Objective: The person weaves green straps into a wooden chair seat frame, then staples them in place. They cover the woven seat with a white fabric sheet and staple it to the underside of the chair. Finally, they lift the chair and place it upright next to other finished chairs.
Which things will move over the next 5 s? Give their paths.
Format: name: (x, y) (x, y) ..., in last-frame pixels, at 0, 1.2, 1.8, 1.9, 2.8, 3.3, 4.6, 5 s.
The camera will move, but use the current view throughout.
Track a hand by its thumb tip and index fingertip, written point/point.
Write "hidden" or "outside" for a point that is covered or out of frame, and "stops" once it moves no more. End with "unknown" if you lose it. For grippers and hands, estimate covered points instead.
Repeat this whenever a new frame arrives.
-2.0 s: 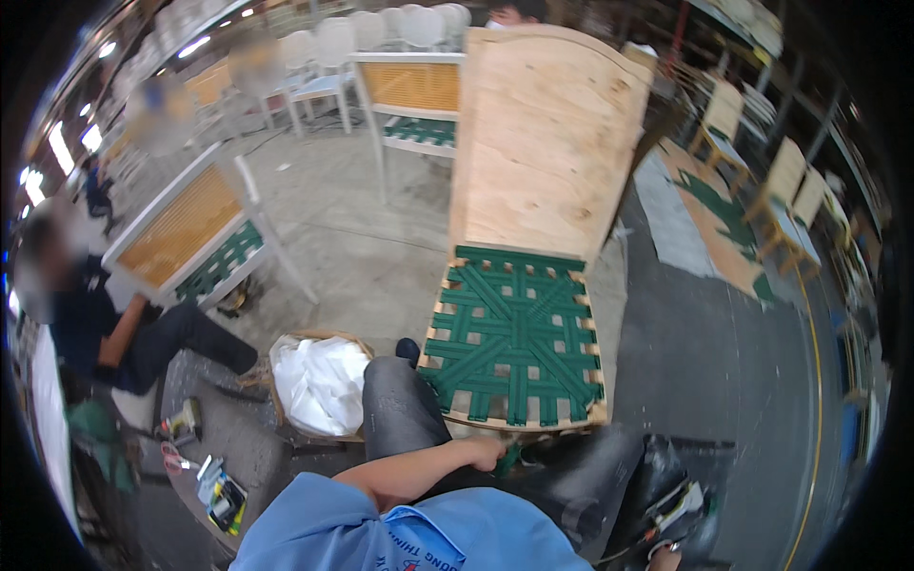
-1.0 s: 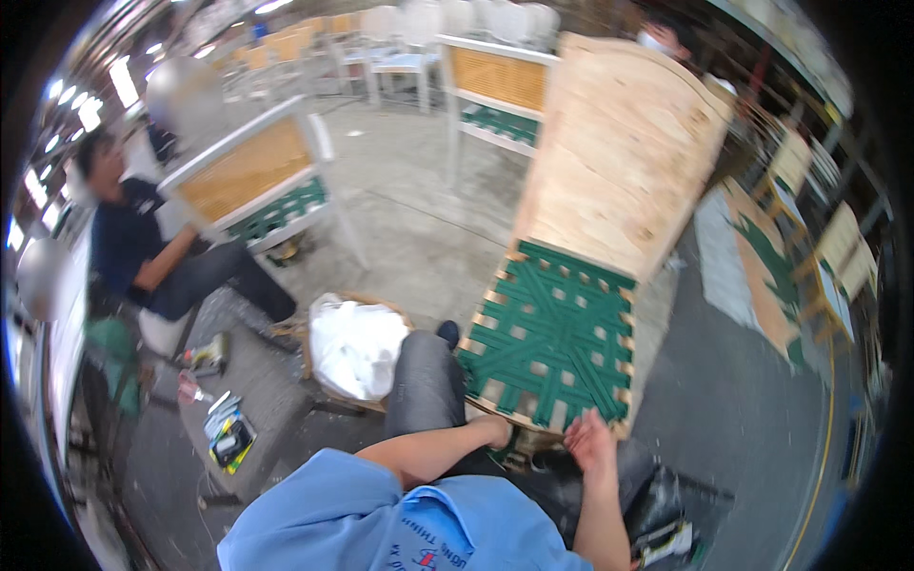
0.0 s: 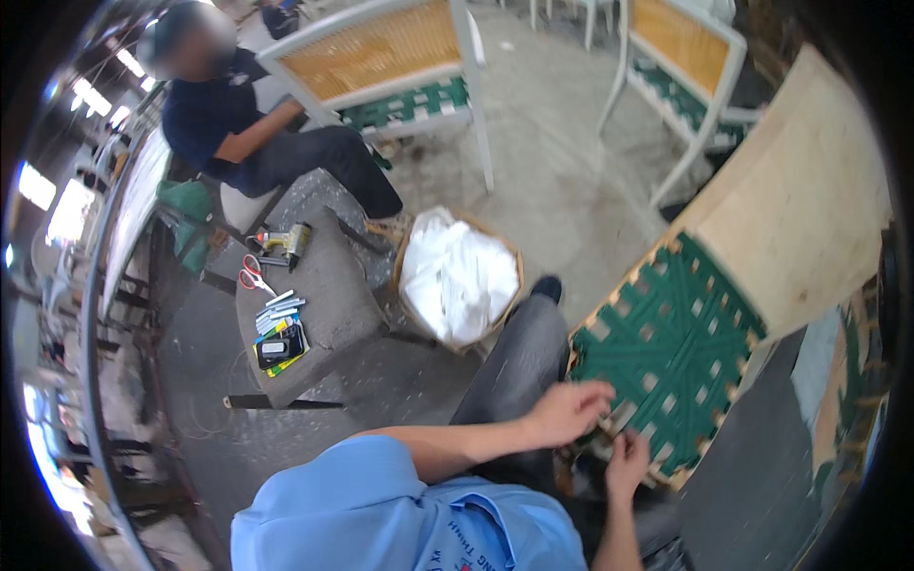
white fabric sheet: hidden (446, 282) (446, 278) (440, 279) (441, 280) (430, 260) (715, 422) (772, 418)
left hand: (600, 405)/(609, 396) (441, 315)/(440, 323) (427, 286)/(424, 306) (417, 301)/(416, 304) (386, 271)/(389, 275) (361, 205)/(362, 214) (691, 420)/(737, 364) (807, 326)/(806, 310)
right hand: (620, 438)/(627, 432) (600, 394)/(624, 377) (602, 387)/(625, 371) (602, 385)/(624, 369) (605, 387)/(626, 371) (607, 387)/(628, 372) (724, 442)/(741, 401) (834, 435)/(843, 418)

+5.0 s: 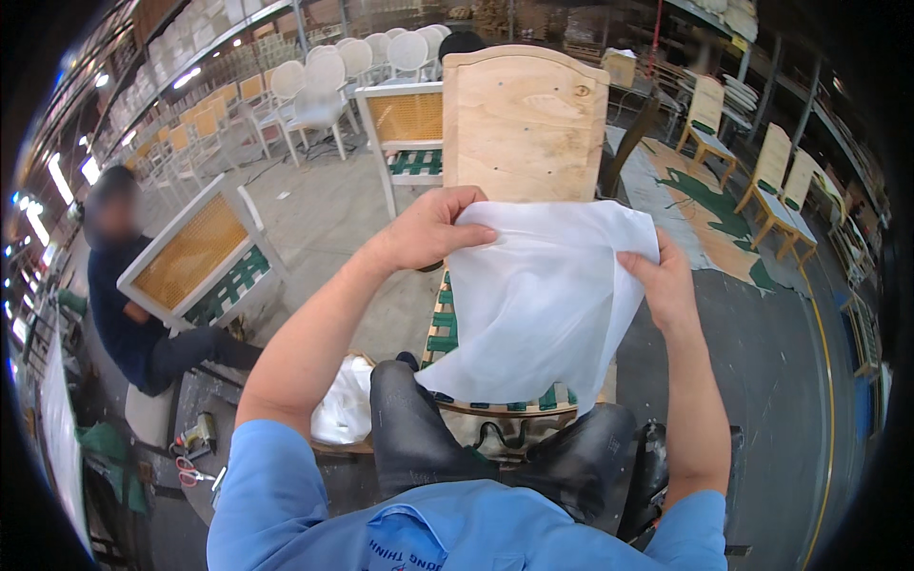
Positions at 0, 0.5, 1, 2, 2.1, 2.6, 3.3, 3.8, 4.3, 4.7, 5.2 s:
white fabric sheet: (540, 297) (558, 307) (549, 273) (548, 236) (575, 231) (477, 274) (471, 356) (490, 359) (506, 352) (517, 343) (514, 346)
left hand: (493, 235)/(491, 228) (451, 253)/(450, 237) (425, 199)/(419, 197) (441, 175)/(433, 175) (459, 222)/(451, 215) (504, 375)/(508, 380) (489, 389)/(507, 399) (525, 412)/(524, 405) (491, 285)/(489, 282) (511, 261)/(509, 264) (436, 301)/(417, 301)
right hand: (622, 252)/(622, 237) (668, 229)/(668, 224) (696, 241)/(693, 233) (702, 190)/(699, 188) (715, 172)/(716, 170) (381, 153)/(379, 148) (534, 377)/(528, 392) (534, 396)/(532, 395) (563, 395)/(561, 396) (584, 391)/(585, 395) (579, 401)/(583, 402)

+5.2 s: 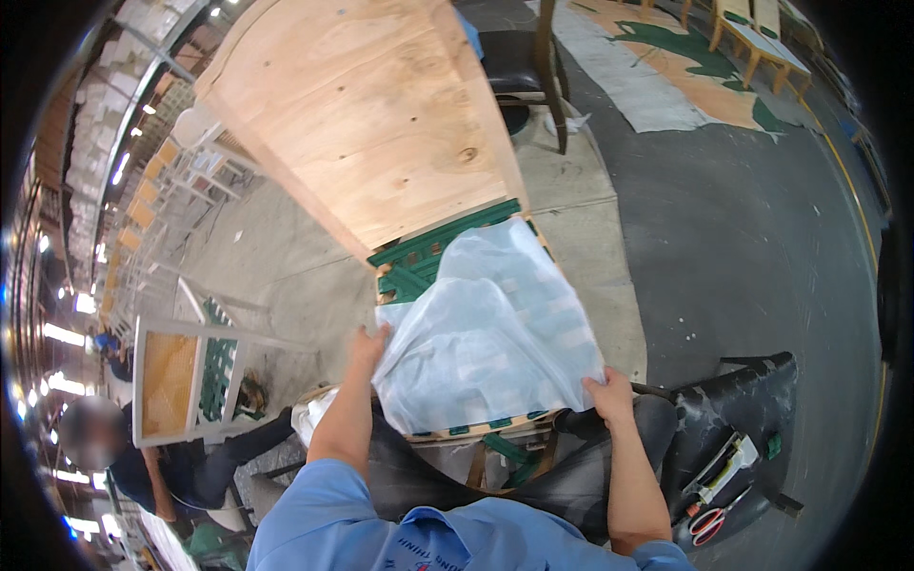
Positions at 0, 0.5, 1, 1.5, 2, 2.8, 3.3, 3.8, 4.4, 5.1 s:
left hand: (381, 316)/(366, 320) (344, 308)/(344, 313) (406, 376)/(388, 353) (487, 234)/(481, 222) (488, 215)/(488, 213) (489, 262)/(484, 244) (390, 375)/(378, 371) (390, 392)/(375, 386) (419, 388)/(406, 366) (590, 390)/(600, 360)
right hand: (583, 380)/(590, 373) (590, 375)/(597, 370) (582, 376)/(591, 371) (573, 377)/(579, 379) (580, 387)/(585, 389) (590, 383)/(599, 386) (599, 381)/(601, 384) (604, 373)/(610, 378) (606, 366)/(613, 369) (735, 454)/(744, 459)

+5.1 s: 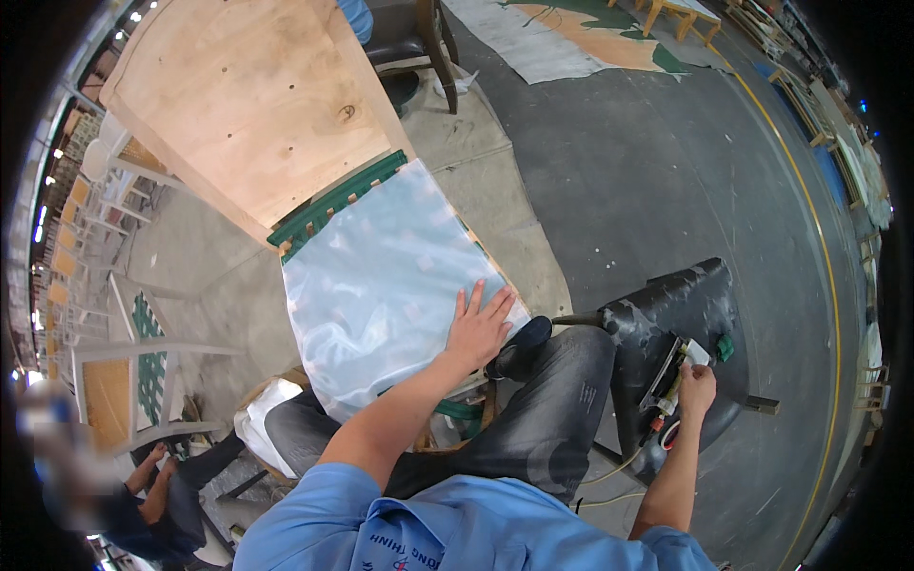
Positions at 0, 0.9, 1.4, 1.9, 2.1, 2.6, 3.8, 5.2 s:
gray pneumatic staple gun: (677, 374) (697, 314) (556, 297) (548, 297) (548, 299) (551, 299) (532, 267) (493, 220)
right hand: (684, 363)/(696, 367) (682, 320)/(692, 294) (578, 300)/(529, 295) (569, 302)/(524, 298) (568, 303)/(524, 299) (564, 308)/(521, 302) (549, 272)/(505, 261) (517, 227)/(472, 223)

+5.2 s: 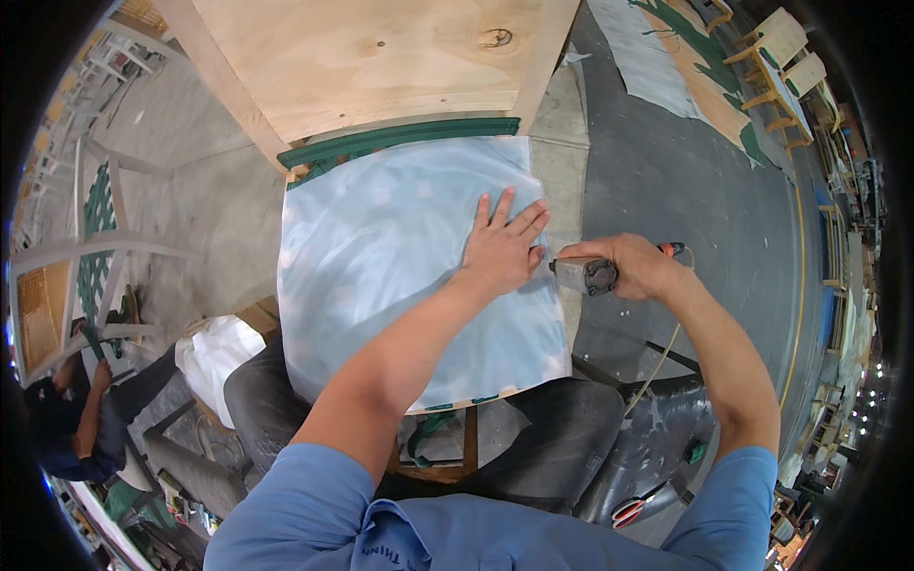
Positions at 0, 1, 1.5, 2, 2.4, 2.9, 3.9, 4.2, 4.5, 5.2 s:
gray pneumatic staple gun: (596, 274) (587, 271) (586, 274) (585, 275) (585, 277) (595, 276) (585, 190) (572, 180) (576, 158) (565, 140)
left hand: (541, 246)/(546, 209) (504, 146)/(496, 146) (509, 163)/(526, 148) (509, 155)/(518, 147) (524, 152)/(525, 140) (520, 188)/(522, 153) stops
right hand: (609, 287)/(565, 257) (592, 275)/(557, 258) (593, 277)/(559, 259) (596, 280)/(560, 260) (597, 282)/(562, 261) (606, 286)/(561, 257) (590, 206)/(549, 179) (576, 194)/(539, 168) (582, 182)/(545, 148) (568, 168)/(554, 144)

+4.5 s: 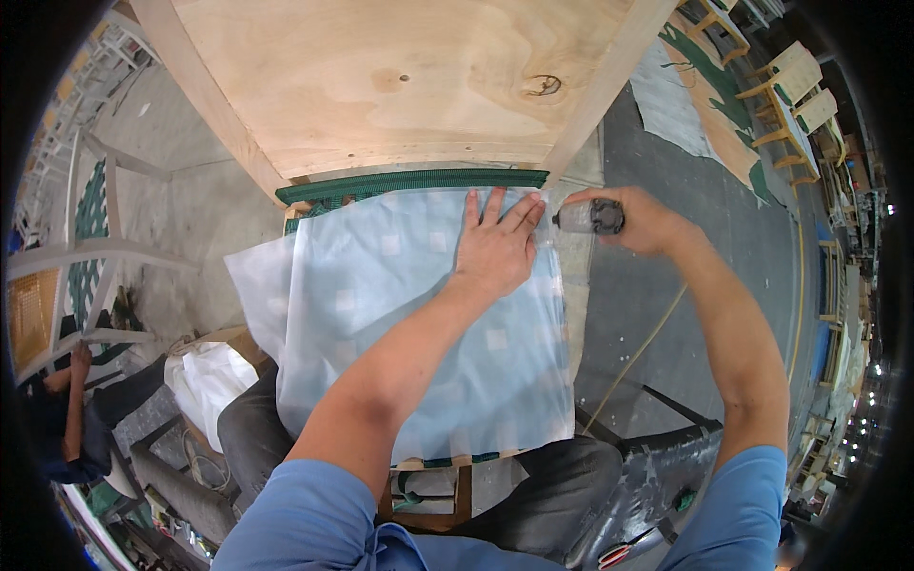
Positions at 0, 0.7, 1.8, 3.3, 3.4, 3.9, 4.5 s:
white fabric sheet: (424, 317) (419, 318) (402, 313) (422, 297) (446, 319) (447, 334) (443, 327)
wooden chair with green woven seat: (413, 183) (413, 183) (389, 176) (387, 160) (420, 174) stops
gray pneumatic staple gun: (601, 217) (589, 194) (763, 312) outside outside (607, 565) (631, 499)
left hand: (531, 236)/(538, 200) (532, 239)/(536, 200) (503, 224)/(513, 190) (316, 370)/(321, 373) (344, 403)/(346, 410) (386, 437)/(409, 437) (415, 414)/(419, 419)
right hand: (604, 243)/(569, 204) (590, 225)/(578, 197) (754, 310)/(749, 275) outside/(627, 551) outside/(627, 546) (600, 566)/(615, 540) (617, 498)/(623, 488)

